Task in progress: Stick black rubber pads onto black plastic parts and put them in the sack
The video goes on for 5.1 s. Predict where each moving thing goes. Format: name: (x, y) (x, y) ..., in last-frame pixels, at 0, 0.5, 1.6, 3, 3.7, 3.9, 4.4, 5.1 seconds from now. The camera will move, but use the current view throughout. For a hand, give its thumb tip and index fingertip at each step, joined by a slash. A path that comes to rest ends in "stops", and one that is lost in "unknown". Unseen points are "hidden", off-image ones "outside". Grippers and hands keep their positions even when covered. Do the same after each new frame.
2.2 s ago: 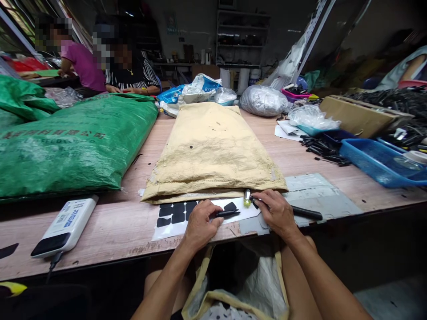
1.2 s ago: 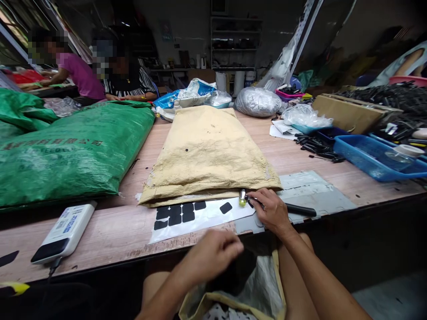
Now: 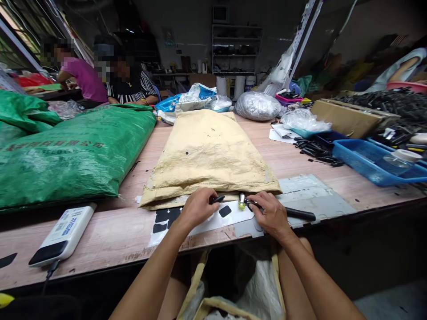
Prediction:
small mallet with yellow tip and black handle: (279, 209) (270, 212) (270, 220) (275, 212) stops
black plastic part: (216, 199) (218, 212) (218, 212) hidden hidden hidden hidden hidden
left hand: (216, 203)/(217, 200) (217, 217)/(217, 212) (216, 217)/(216, 214) (239, 300)/(241, 286) (177, 172)/(180, 163) (180, 171)/(183, 167) (199, 165)/(193, 162) (211, 192)/(206, 191)
right hand: (252, 204)/(248, 199) (247, 208)/(238, 200) (241, 206)/(233, 199) (248, 205)/(243, 201) stops

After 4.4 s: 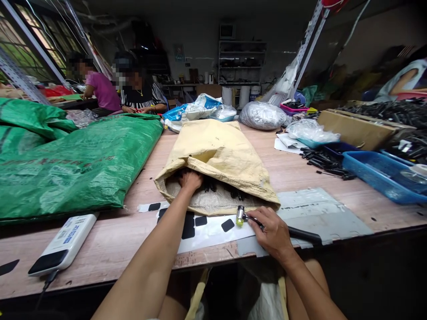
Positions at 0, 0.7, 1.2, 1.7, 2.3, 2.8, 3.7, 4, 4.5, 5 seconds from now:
small mallet with yellow tip and black handle: (282, 228) (281, 229) (281, 228) (277, 237) (274, 242) (281, 234) (282, 228) stops
black plastic part: hidden (209, 202) (223, 228) (222, 229) (221, 228) (221, 227) (238, 270) hidden hidden hidden
left hand: (203, 174)/(196, 171) (213, 203)/(209, 202) (222, 230)/(220, 225) (222, 235)/(223, 228) (222, 234)/(224, 228) (222, 231)/(224, 228) (238, 268)/(240, 270) (235, 319)/(240, 319) (223, 210)/(229, 207) (224, 202)/(230, 200)
right hand: (252, 219)/(246, 214) (252, 220)/(248, 215) (252, 220)/(247, 215) (248, 224)/(240, 214) (242, 228)/(232, 219) (252, 219)/(244, 212) (255, 219)/(248, 213) stops

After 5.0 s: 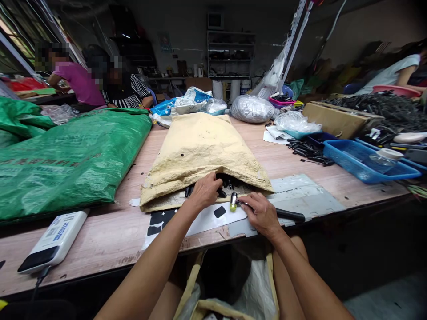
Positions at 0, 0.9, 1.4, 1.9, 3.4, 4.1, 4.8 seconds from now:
small mallet with yellow tip and black handle: (270, 211) (269, 212) (250, 222) (254, 222) (267, 210) stops
black plastic part: (220, 189) (212, 216) (210, 215) (211, 214) (236, 294) hidden hidden
black plastic part: hidden hidden hidden hidden hidden (198, 189) (212, 219)
left hand: (216, 192)/(221, 189) (207, 221)/(210, 215) (209, 220)/(209, 214) (208, 219)/(209, 215) (236, 308)/(239, 296) (199, 190)/(197, 189) (218, 227)/(217, 212)
right hand: (244, 204)/(238, 200) (244, 205)/(238, 200) (226, 214)/(216, 206) (228, 211)/(218, 204) (243, 205)/(237, 200) stops

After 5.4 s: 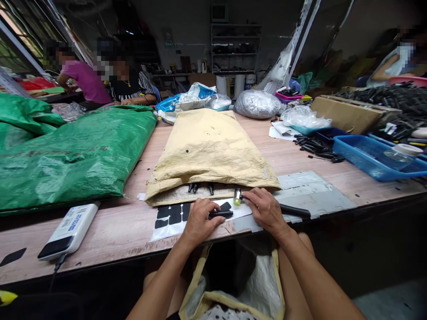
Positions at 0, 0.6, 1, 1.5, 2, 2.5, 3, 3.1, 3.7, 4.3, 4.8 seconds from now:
small mallet with yellow tip and black handle: (274, 206) (265, 222) (271, 221) (278, 207) stops
black plastic part: (221, 213) (218, 213) (219, 213) (221, 210) (223, 214) (225, 215) (221, 215) (220, 215) (239, 257) (237, 257) (233, 257)
left hand: (223, 218)/(221, 212) (223, 216)/(222, 211) (222, 216)/(221, 210) (222, 213)/(222, 211) (222, 214)/(223, 216) (222, 214)/(222, 218) (220, 218)/(219, 213) (220, 218)/(219, 213) (244, 264)/(239, 259) (240, 262)/(235, 258) (235, 260)/(233, 260)
right hand: (249, 200)/(242, 194) (235, 213)/(224, 207) (242, 210)/(232, 204) (252, 199)/(246, 195) (226, 222)/(229, 214) (225, 220)/(230, 219) (249, 201)/(248, 196) (248, 201)/(248, 196) (249, 201)/(249, 196) (253, 209)/(252, 202) (239, 265)/(249, 265)

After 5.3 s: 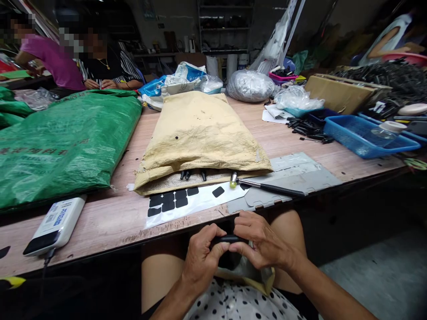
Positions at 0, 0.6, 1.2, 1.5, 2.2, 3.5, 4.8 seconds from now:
black plastic part: (229, 239) (224, 249) hidden hidden hidden hidden hidden
black plastic part: hidden hidden hidden (199, 173) (213, 196) stops
left hand: (227, 242)/(226, 244) (224, 252)/(225, 248) (217, 194)/(217, 203) (202, 176)/(199, 177) (211, 200)/(213, 194) (211, 199)/(211, 194) (211, 193)/(211, 205)
right hand: (231, 247)/(242, 247) (247, 184)/(247, 179) (246, 184)/(247, 179) (246, 183)/(247, 179) (243, 186)/(239, 182) (246, 181)/(242, 178) (241, 179)/(241, 178)

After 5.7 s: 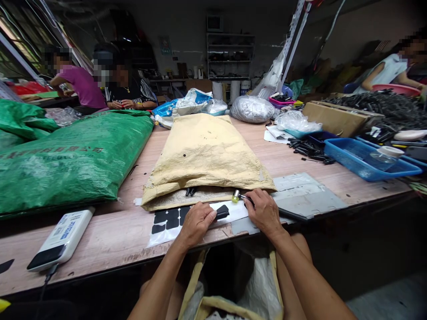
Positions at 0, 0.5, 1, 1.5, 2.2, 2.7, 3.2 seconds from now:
black plastic part: (218, 214) (217, 211) (217, 211) (247, 262) hidden hidden hidden
black plastic part: hidden hidden hidden hidden hidden (190, 190) (203, 196)
left hand: (217, 211)/(215, 224) (215, 211)/(218, 209) (215, 211)/(218, 209) (242, 260)/(246, 262) (223, 233)/(227, 237) (194, 190)/(190, 187) (202, 200)/(199, 201)

